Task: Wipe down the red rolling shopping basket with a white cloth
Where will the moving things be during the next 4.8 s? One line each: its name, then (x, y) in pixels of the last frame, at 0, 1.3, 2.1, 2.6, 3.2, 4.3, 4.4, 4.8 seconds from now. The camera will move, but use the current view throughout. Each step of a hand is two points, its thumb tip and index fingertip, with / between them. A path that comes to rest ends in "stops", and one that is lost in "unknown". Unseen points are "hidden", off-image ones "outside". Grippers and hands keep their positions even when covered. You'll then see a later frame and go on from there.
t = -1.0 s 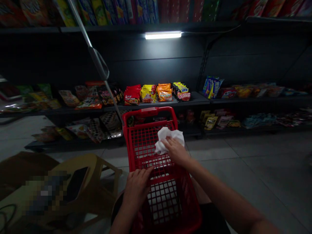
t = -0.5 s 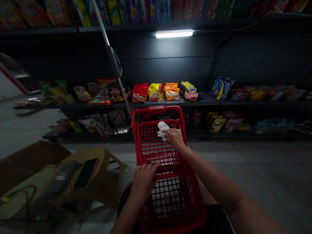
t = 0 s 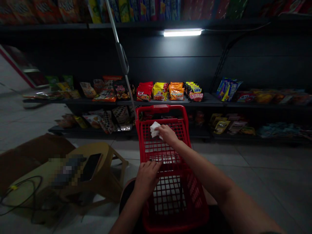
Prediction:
white cloth: (156, 129) (148, 133) (171, 125) (164, 133) (154, 144) (184, 151) (182, 149) (178, 158)
right hand: (159, 134)/(154, 132) (143, 140)/(144, 138) (169, 130)/(172, 128) (168, 143)/(168, 141) (156, 158)/(153, 154) (184, 162)/(183, 161) (179, 166)/(179, 164) (177, 175)/(177, 172)

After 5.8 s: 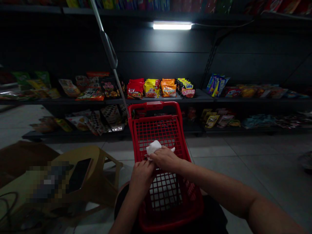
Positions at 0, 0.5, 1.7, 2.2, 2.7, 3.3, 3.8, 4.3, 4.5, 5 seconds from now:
red rolling shopping basket: (161, 161) (162, 161) (164, 161) (163, 163) (163, 162) (164, 170) (166, 174) (163, 172) (162, 168) (157, 160)
white cloth: (155, 148) (153, 133) (173, 123) (189, 196) (179, 142) (184, 184) (180, 157) (194, 188) (189, 180) (190, 198)
left hand: (152, 174)/(154, 168) (152, 175)/(153, 172) (153, 174)/(154, 171) (155, 173)/(155, 172) (154, 173)/(156, 172) (154, 187)/(158, 185) (178, 186)/(174, 162) (175, 175)/(178, 166) (172, 171)/(175, 164) (173, 163)/(176, 159)
right hand: (154, 156)/(154, 154) (148, 142)/(149, 139) (176, 123)/(177, 122) (185, 189)/(187, 186) (179, 141)/(180, 141) (183, 175)/(182, 175) (188, 154)/(185, 152) (205, 200)/(199, 195) (195, 192)/(192, 188) (196, 219)/(195, 217)

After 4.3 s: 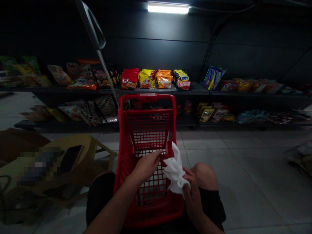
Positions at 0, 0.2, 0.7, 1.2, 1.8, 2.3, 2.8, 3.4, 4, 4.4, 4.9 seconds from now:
red rolling shopping basket: (149, 156) (148, 153) (144, 145) (142, 143) (144, 136) (154, 135) (160, 130) (158, 130) (150, 128) (151, 127) (153, 128)
white cloth: (175, 170) (172, 163) (172, 180) (173, 183) (167, 173) (169, 140) (175, 136) (175, 130) (173, 121) (149, 166) (162, 145)
left hand: (159, 159)/(164, 151) (157, 155)/(162, 149) (159, 149)/(163, 145) (176, 154)/(168, 141) (168, 155)/(163, 140) (164, 157)/(164, 142) (162, 150)/(163, 143) (162, 145)/(162, 141) (158, 141)/(158, 138) (155, 139)/(156, 136) (157, 143)/(158, 139)
right hand: (184, 180)/(180, 176) (176, 173)/(173, 170) (176, 197)/(175, 195) (171, 192)/(172, 185) (168, 173)/(169, 166) (169, 142)/(170, 138) (176, 135)/(177, 131) (175, 131)/(176, 126) (174, 120)/(173, 115) (152, 167)/(149, 162) (162, 146)/(162, 142)

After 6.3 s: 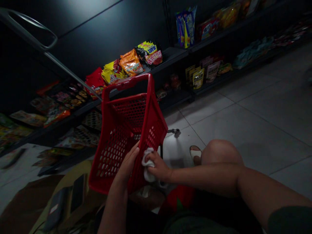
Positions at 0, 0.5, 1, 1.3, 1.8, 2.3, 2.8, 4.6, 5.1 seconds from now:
white cloth: (148, 163) (153, 153) (157, 144) (160, 140) (157, 155) (145, 164) (145, 164) (156, 152) (149, 162)
left hand: (139, 148)/(142, 140) (139, 148)/(142, 141) (139, 147)/(142, 140) (138, 147)/(142, 140) (137, 144)/(141, 137) (138, 141)/(141, 134) stops

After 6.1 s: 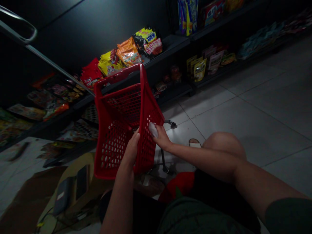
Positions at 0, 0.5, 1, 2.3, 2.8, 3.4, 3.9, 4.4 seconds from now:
white cloth: (153, 129) (150, 131) (153, 129) (155, 122) (151, 135) (157, 128) (156, 139) (156, 152)
right hand: (154, 136)/(153, 123) (148, 136)/(149, 131) (152, 133)/(153, 124) (153, 125)/(154, 120) (152, 136)/(150, 132) (157, 132)/(157, 125) (156, 140)/(156, 134) (154, 150)/(155, 146)

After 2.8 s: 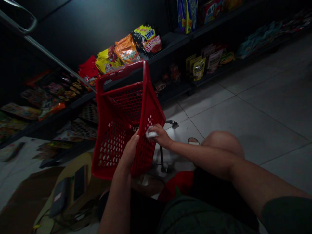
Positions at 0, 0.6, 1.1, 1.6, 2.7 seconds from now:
white cloth: (151, 134) (157, 128) (155, 138) (156, 152) (148, 125)
right hand: (152, 136)/(150, 131) (157, 131)/(157, 124) (156, 140)/(155, 133) (154, 150)/(155, 145) (148, 132)/(145, 123)

